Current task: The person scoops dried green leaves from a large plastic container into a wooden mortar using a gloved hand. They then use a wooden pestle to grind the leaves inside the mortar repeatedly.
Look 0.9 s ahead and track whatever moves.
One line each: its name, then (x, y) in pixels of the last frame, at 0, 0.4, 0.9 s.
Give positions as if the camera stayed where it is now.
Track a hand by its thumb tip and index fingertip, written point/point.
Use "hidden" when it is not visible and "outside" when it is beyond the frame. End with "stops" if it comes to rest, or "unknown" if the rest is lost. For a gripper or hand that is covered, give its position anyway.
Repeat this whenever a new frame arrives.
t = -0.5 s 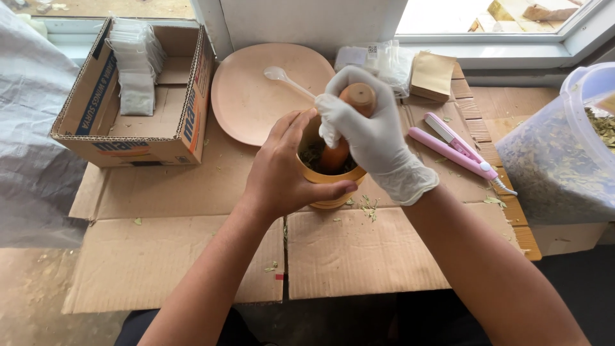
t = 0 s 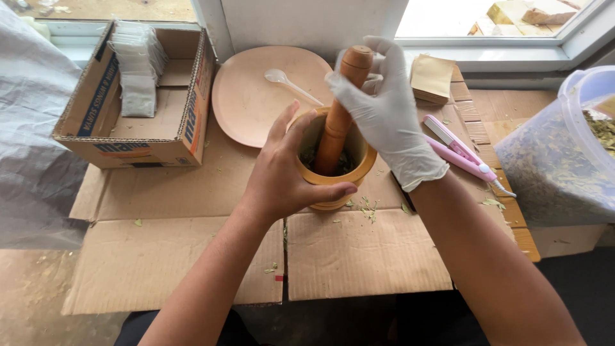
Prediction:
wooden pestle: (341, 111) (342, 111) (365, 63)
left hand: (351, 190)/(319, 113) (347, 189)/(318, 105) (346, 176)/(313, 101)
right hand: (333, 78)/(362, 47) (339, 123)/(332, 110) (355, 75)/(364, 57)

